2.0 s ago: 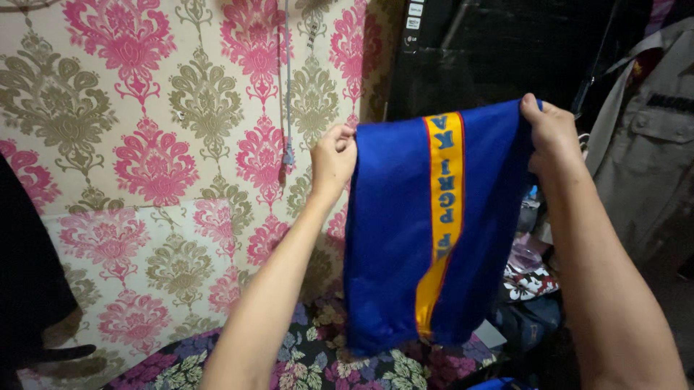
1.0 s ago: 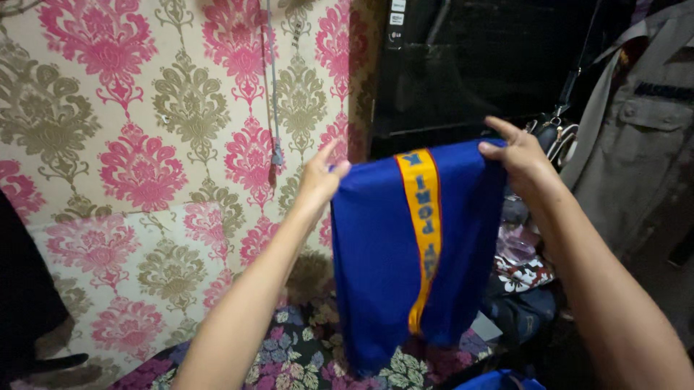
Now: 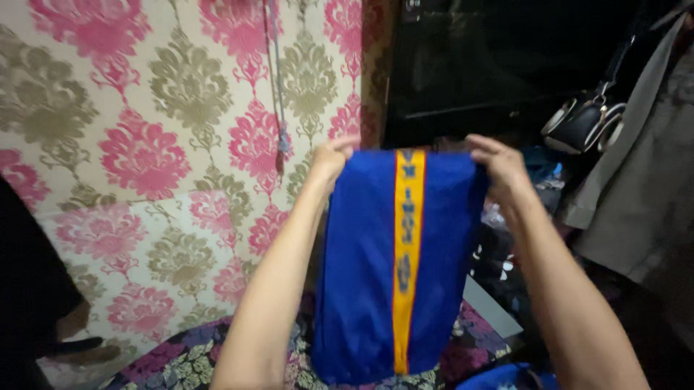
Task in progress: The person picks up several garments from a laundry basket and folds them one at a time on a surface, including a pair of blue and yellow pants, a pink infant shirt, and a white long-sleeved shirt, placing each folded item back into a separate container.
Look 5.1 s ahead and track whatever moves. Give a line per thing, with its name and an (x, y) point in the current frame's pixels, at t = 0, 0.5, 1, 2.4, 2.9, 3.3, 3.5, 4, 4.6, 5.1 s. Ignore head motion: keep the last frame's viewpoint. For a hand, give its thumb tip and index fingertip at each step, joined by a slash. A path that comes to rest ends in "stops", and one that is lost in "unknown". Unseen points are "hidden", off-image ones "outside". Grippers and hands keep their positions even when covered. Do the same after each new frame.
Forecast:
blue pants with yellow stripe: (399, 258) (415, 238) (389, 343) (393, 313) (398, 315) (399, 320) (376, 341) outside outside outside
left hand: (358, 151)/(363, 136) (333, 261)/(344, 251) outside (397, 296)/(389, 275) (364, 285)/(344, 269) (352, 331)/(329, 314) (326, 350)/(318, 339) outside outside outside
right hand: (471, 153)/(467, 134) (509, 267)/(497, 255) outside (395, 307)/(395, 282) (440, 302)/(448, 284) (451, 312)/(450, 307) (424, 322)/(423, 321) outside outside outside

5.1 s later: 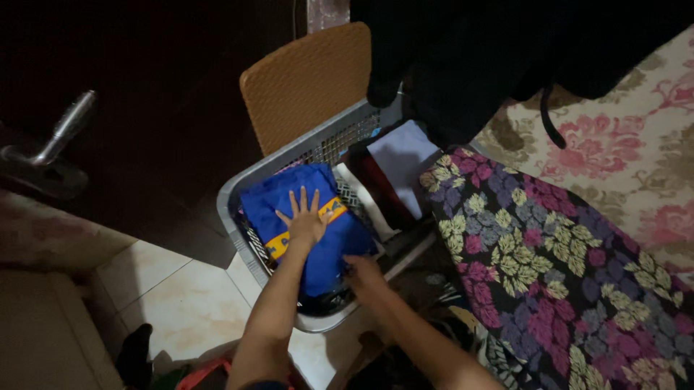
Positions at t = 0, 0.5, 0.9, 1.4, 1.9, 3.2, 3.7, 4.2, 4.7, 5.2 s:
blue pants with yellow stripe: (309, 227) (307, 219) (441, 224) stops
left hand: (332, 211)/(316, 189) (368, 175)/(350, 150) (563, 243)/(570, 205) outside outside outside outside outside (665, 278)/outside outside
right hand: (345, 257)/(343, 250) (419, 221)/(422, 204) (608, 291)/(607, 268) outside/(681, 375) outside outside unknown

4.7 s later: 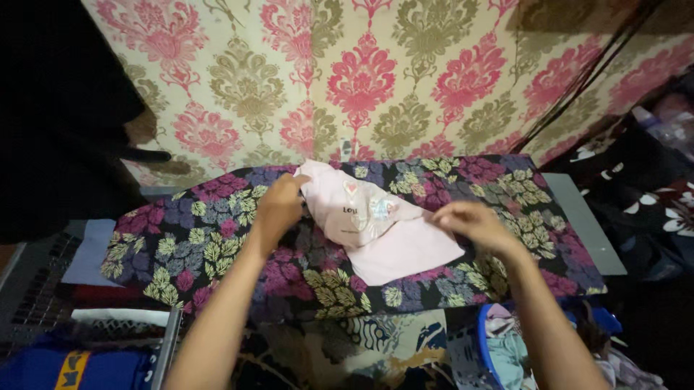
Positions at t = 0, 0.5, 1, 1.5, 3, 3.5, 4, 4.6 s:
pink infant shirt: (377, 225) (375, 221) (414, 173) (392, 113) (372, 241) (392, 189) (411, 148) (406, 146)
left hand: (299, 197)/(309, 178) (331, 200)/(328, 197) (329, 126)/(336, 115) outside (304, 177)/(302, 183) (273, 86)/(277, 88) (304, 73)/(269, 16) (295, 53)/(309, 45)
right hand: (441, 223)/(435, 220) (455, 229)/(463, 222) (543, 152)/(553, 155) (580, 47)/(577, 45) (472, 190)/(469, 197) (565, 133)/(554, 131) (583, 104)/(605, 63) (568, 105)/(563, 87)

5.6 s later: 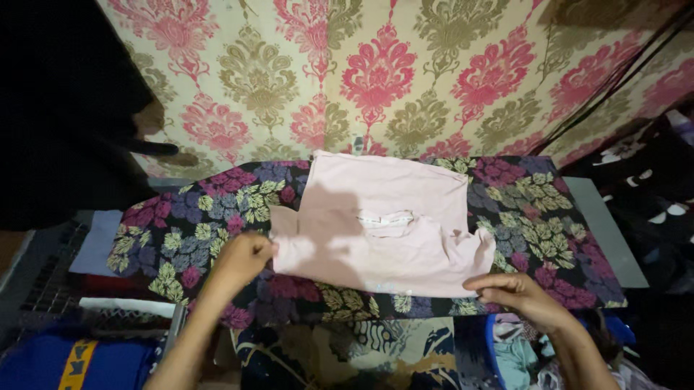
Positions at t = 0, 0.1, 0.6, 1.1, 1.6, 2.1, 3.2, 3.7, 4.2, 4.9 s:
pink infant shirt: (382, 230) (387, 228) (375, 225) (379, 168) (364, 123) (367, 155) (365, 222) (371, 226) (375, 225) (376, 229)
left hand: (274, 251)/(265, 257) (308, 235)/(302, 230) (433, 231)/(430, 210) (404, 72)/(401, 65) outside (221, 46)/(222, 38) (255, 263)/(247, 239) (338, 277)/(346, 241) (278, 238)/(275, 235) (275, 245)/(267, 226)
right hand: (483, 292)/(469, 285) (481, 292)/(466, 283) (469, 289)/(463, 247) (455, 213)/(456, 204) (533, 163)/(526, 165) (519, 142)/(506, 143) (488, 248)/(500, 226) (445, 256)/(450, 221) (336, 220)/(332, 209) (301, 188)/(313, 202)

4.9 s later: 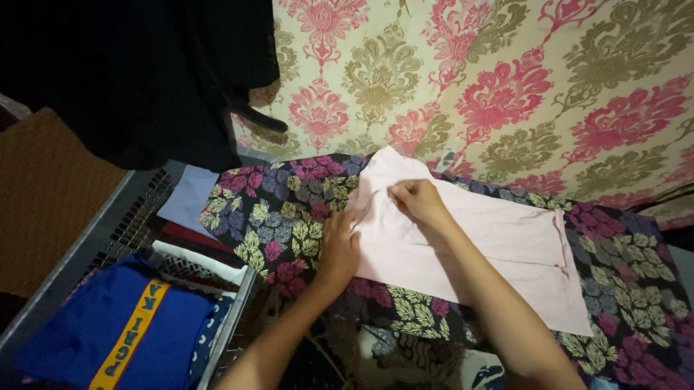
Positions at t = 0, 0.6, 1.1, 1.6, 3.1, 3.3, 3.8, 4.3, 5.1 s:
pink infant shirt: (461, 247) (459, 240) (460, 240) (460, 243) (443, 247) (438, 246) (433, 242) (439, 239) (446, 255)
left hand: (358, 234)/(356, 214) (385, 263)/(381, 251) (384, 252)/(370, 224) (340, 214)/(355, 220) (366, 147)/(370, 141) (344, 173)/(344, 169) (341, 181)/(343, 176) (372, 147)/(375, 137) (354, 219)/(358, 187)
right hand: (391, 187)/(399, 203) (379, 223)/(393, 208) (381, 219)/(389, 204) (399, 266)/(384, 260) (580, 211)/(573, 207) (544, 204)/(540, 200) (539, 206)/(539, 189) (546, 218)/(551, 216) (567, 280)/(560, 273)

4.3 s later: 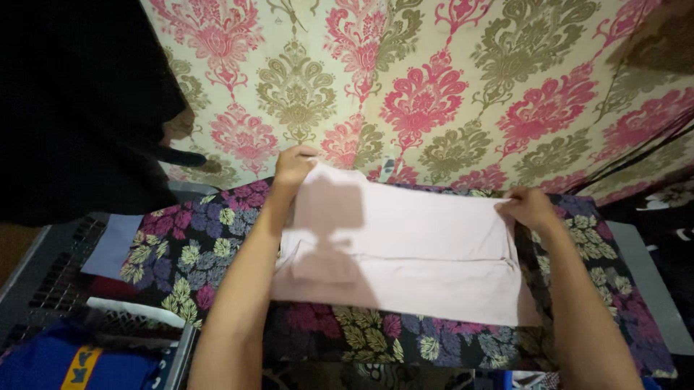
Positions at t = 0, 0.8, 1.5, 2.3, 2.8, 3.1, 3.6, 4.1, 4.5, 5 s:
pink infant shirt: (399, 249) (399, 271) (402, 268) (398, 264) (401, 263) (398, 259) (348, 263) (339, 258) (334, 258) (343, 257)
left hand: (316, 166)/(317, 155) (296, 250)/(297, 215) (301, 210)/(290, 197) (378, 272)/(378, 235) (441, 303)/(432, 251) (434, 294)/(427, 258) (290, 226)/(310, 215) (287, 239)/(282, 211) (352, 250)/(341, 224) (333, 241)/(314, 214)
right hand: (500, 211)/(505, 208) (524, 276)/(516, 269) (512, 231)/(513, 227) (480, 258)/(494, 235) (516, 268)/(527, 279) (513, 249)/(501, 241) (365, 203)/(351, 188) (400, 217)/(398, 195) (344, 264)/(353, 231) (392, 239)/(410, 212)

